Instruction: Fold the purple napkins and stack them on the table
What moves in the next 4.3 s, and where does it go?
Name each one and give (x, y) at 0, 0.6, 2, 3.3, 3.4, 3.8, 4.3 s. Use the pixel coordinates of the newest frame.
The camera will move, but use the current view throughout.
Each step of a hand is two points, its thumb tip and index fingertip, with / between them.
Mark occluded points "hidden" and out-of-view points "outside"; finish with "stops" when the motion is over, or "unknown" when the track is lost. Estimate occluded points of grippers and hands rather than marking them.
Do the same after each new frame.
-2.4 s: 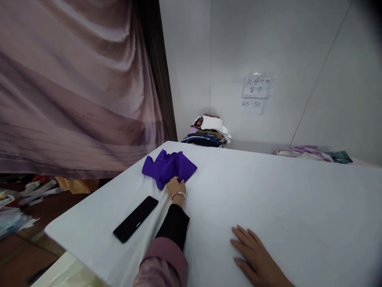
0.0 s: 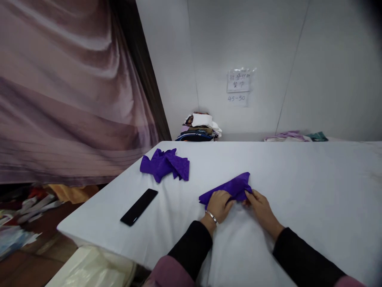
purple cloth napkin: (229, 189) (227, 195) (230, 193) (241, 142) (239, 154) (245, 194) (240, 203)
left hand: (235, 202)/(234, 199) (206, 185)/(208, 183) (184, 180)/(183, 180) (167, 129)/(164, 130) (172, 140)/(172, 142) (182, 173)/(182, 173) (182, 184)/(181, 188)
right hand: (245, 192)/(245, 199) (249, 194)/(253, 200) (256, 200)/(253, 187) (349, 139)/(352, 139) (344, 153)/(345, 155) (318, 186)/(318, 185) (244, 188)/(238, 185)

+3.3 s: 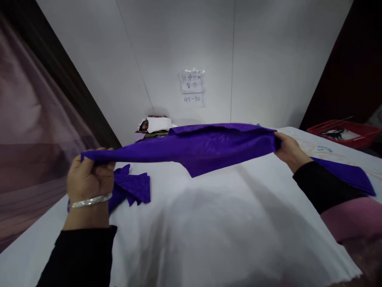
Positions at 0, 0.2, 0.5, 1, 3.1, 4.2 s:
purple cloth napkin: (200, 149) (200, 160) (213, 197) (210, 209) (207, 197) (209, 200)
left hand: (93, 152)/(88, 155) (110, 164)/(110, 167) (137, 201)/(137, 200) (139, 215)/(139, 220) unknown
right hand: (274, 133)/(275, 133) (273, 143)/(274, 145) (263, 171)/(263, 171) (211, 191)/(206, 190) (233, 138)/(236, 128) (267, 204)/(262, 195)

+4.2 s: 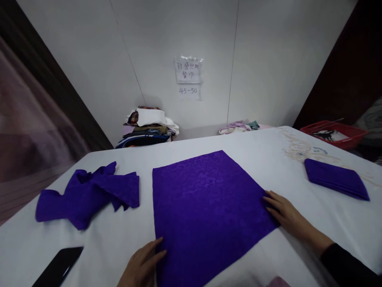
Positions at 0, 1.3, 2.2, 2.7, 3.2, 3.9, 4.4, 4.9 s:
purple cloth napkin: (206, 206) (214, 202) (214, 200) (207, 226) (202, 208) (201, 214) (199, 206) (200, 207)
left hand: (152, 267)/(165, 251) (182, 244)/(183, 241) (159, 229)/(172, 218) (157, 257)/(162, 260) (171, 195)/(170, 197) (167, 214)/(163, 216) (165, 197)/(162, 202) (166, 199)/(165, 197)
right hand: (266, 210)/(261, 199) (213, 261)/(193, 243) (219, 243)/(199, 234) (239, 249)/(221, 243) (226, 181)/(224, 173) (215, 186)/(214, 174) (212, 170)/(208, 161) (214, 172)/(210, 165)

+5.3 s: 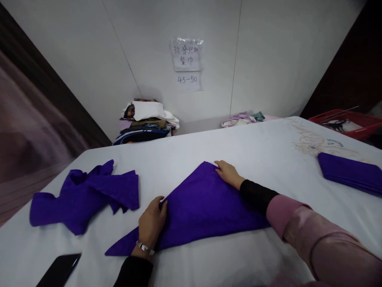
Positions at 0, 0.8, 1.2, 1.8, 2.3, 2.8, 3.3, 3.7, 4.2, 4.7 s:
purple cloth napkin: (203, 208) (202, 207) (202, 207) (206, 198) stops

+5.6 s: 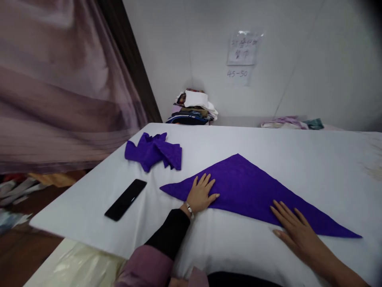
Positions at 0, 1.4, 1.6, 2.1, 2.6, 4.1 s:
purple cloth napkin: (242, 187) (242, 187) (242, 187) (242, 187) (242, 187) (228, 188)
left hand: (219, 195)/(216, 180) (193, 192)/(186, 179) (183, 189)/(175, 179) (189, 184)/(180, 173) (239, 217)/(235, 193) (207, 176)/(204, 169)
right hand: (274, 232)/(269, 208) (240, 227)/(234, 206) (240, 227)/(233, 205) unknown

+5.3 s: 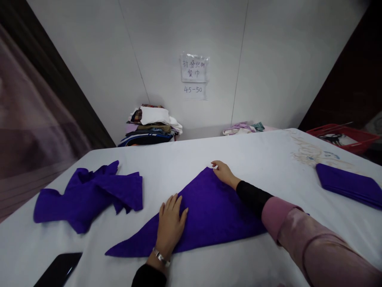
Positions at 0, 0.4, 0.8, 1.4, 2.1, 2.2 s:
left hand: (185, 209)/(183, 197) (187, 211)/(185, 199) (191, 214)/(187, 201) stops

